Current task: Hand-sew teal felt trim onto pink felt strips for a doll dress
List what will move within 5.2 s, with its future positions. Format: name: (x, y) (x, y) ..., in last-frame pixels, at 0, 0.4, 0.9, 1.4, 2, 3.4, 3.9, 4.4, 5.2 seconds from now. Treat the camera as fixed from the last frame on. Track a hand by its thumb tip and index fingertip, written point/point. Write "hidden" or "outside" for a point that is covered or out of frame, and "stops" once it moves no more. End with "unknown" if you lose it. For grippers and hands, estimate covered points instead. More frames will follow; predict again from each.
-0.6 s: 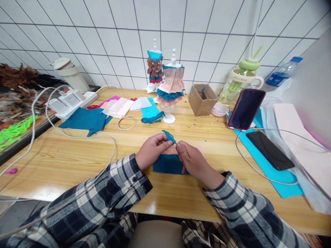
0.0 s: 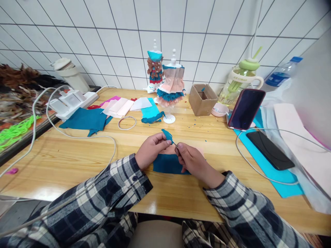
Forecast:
black thread snips: (177, 147) (177, 148) (177, 147) (178, 148) (177, 148) (181, 145) (177, 145) (177, 145) (199, 137)
small teal felt scrap: (168, 135) (171, 140) (172, 140) (173, 141) (172, 144) (173, 144) (174, 146) (175, 146) (145, 136)
left hand: (174, 142)/(170, 144) (178, 146)/(173, 148) (178, 147)/(174, 148) (175, 143)/(176, 147) (172, 140)/(171, 145) (172, 140)/(170, 145) (174, 142)/(171, 146) (175, 144)/(173, 146) (144, 131)/(152, 123)
right hand: (178, 143)/(177, 157) (178, 144)/(178, 157) (177, 144)/(180, 155) (177, 144)/(179, 155) (177, 145)/(179, 157) (183, 141)/(183, 152) (178, 144)/(180, 153) (177, 143)/(178, 151) (194, 139)/(192, 133)

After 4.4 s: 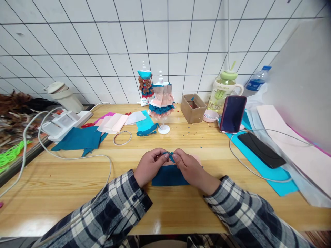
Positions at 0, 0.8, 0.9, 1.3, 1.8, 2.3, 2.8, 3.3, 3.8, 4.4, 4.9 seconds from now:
black thread snips: (173, 156) (194, 145) (195, 145) (198, 145) stops
small teal felt scrap: (171, 157) (143, 150) stops
thin teal felt sliver: hidden (173, 157) (173, 157) (172, 158) (173, 160) (172, 162) (172, 163) (171, 165) (173, 163) stops
left hand: (171, 155)/(170, 158) (141, 145)/(147, 137) (141, 144)/(147, 137) (164, 164)/(165, 163) (161, 157)/(163, 157) (166, 171)/(164, 167) (165, 172)/(164, 167) (166, 167)/(169, 164) (166, 170)/(172, 163) (167, 170)/(171, 164) (167, 171)/(171, 161)
right hand: (173, 154)/(175, 162) (190, 147)/(188, 142) (185, 151)/(182, 150) (177, 159)/(176, 160) (177, 163)/(176, 163) (176, 162)/(176, 164) (179, 164)/(177, 165) (176, 165)/(175, 167) (176, 163)/(177, 165) (176, 167)/(176, 165) (177, 162)/(175, 163)

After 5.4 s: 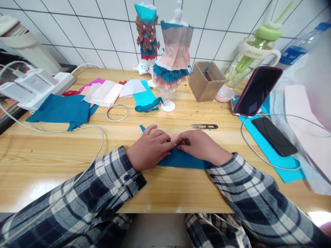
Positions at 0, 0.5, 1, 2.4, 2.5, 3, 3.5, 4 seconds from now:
thin teal felt sliver: (176, 145) (176, 146) (176, 144) (178, 136) (175, 141) (176, 139) (171, 133) (173, 132)
left hand: (169, 152)/(173, 148) (169, 151)/(176, 144) (170, 151)/(175, 142) (173, 147)/(175, 133) (175, 148)/(174, 134) (173, 146)/(173, 131) (167, 135)/(166, 138) (168, 134)/(168, 136)
right hand: (180, 146)/(178, 146) (179, 146)/(180, 146) (180, 146)/(179, 146) (185, 138)/(182, 139) (184, 140)/(180, 141) (184, 142)/(182, 143) (181, 137)/(179, 127) (173, 139)/(172, 134)

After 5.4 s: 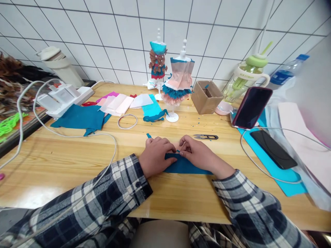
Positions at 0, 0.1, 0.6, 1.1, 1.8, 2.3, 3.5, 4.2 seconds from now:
left hand: (176, 160)/(175, 152) (175, 159)/(176, 146) (175, 157)/(175, 147) (175, 156)/(175, 152) (173, 156)/(175, 156) (173, 156)/(175, 155) (176, 164)/(179, 155) (176, 170)/(179, 155)
right hand: (183, 153)/(180, 147) (182, 153)/(180, 148) (182, 154)/(181, 149) (181, 153)/(181, 149) (184, 152)/(181, 150) (184, 151)/(182, 150) (183, 153)/(181, 153) (184, 154)/(182, 154)

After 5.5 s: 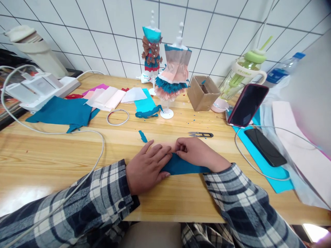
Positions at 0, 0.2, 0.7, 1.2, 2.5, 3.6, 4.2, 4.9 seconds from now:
black thread snips: (202, 134) (202, 134) (202, 134) (202, 134) (196, 134) (187, 140) (187, 138) (170, 144)
small teal felt scrap: (143, 136) (143, 136) (143, 136) (143, 136) (143, 136) (173, 141) (171, 137) (161, 132)
left hand: (170, 173)/(172, 155) (171, 173)/(172, 155) (170, 172)/(172, 154) (167, 156)/(169, 152) unknown
right hand: (180, 152)/(177, 152) (179, 152)/(178, 152) (177, 151)/(183, 148) (181, 152)/(185, 148) (196, 137)/(196, 133) (177, 147)/(177, 144) (174, 140)/(175, 140) (168, 150)/(170, 155)

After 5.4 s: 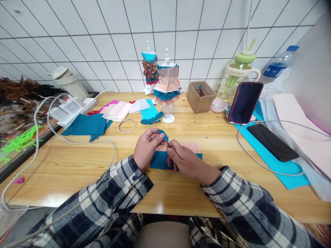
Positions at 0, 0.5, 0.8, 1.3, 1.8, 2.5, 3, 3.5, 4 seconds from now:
left hand: (165, 135)/(160, 133) (166, 135)/(160, 133) (166, 135)/(161, 133) (167, 135)/(161, 135) (167, 135)/(161, 134) (167, 136)/(161, 134) (168, 136)/(162, 136) (167, 136)/(161, 135) (170, 138)/(165, 139)

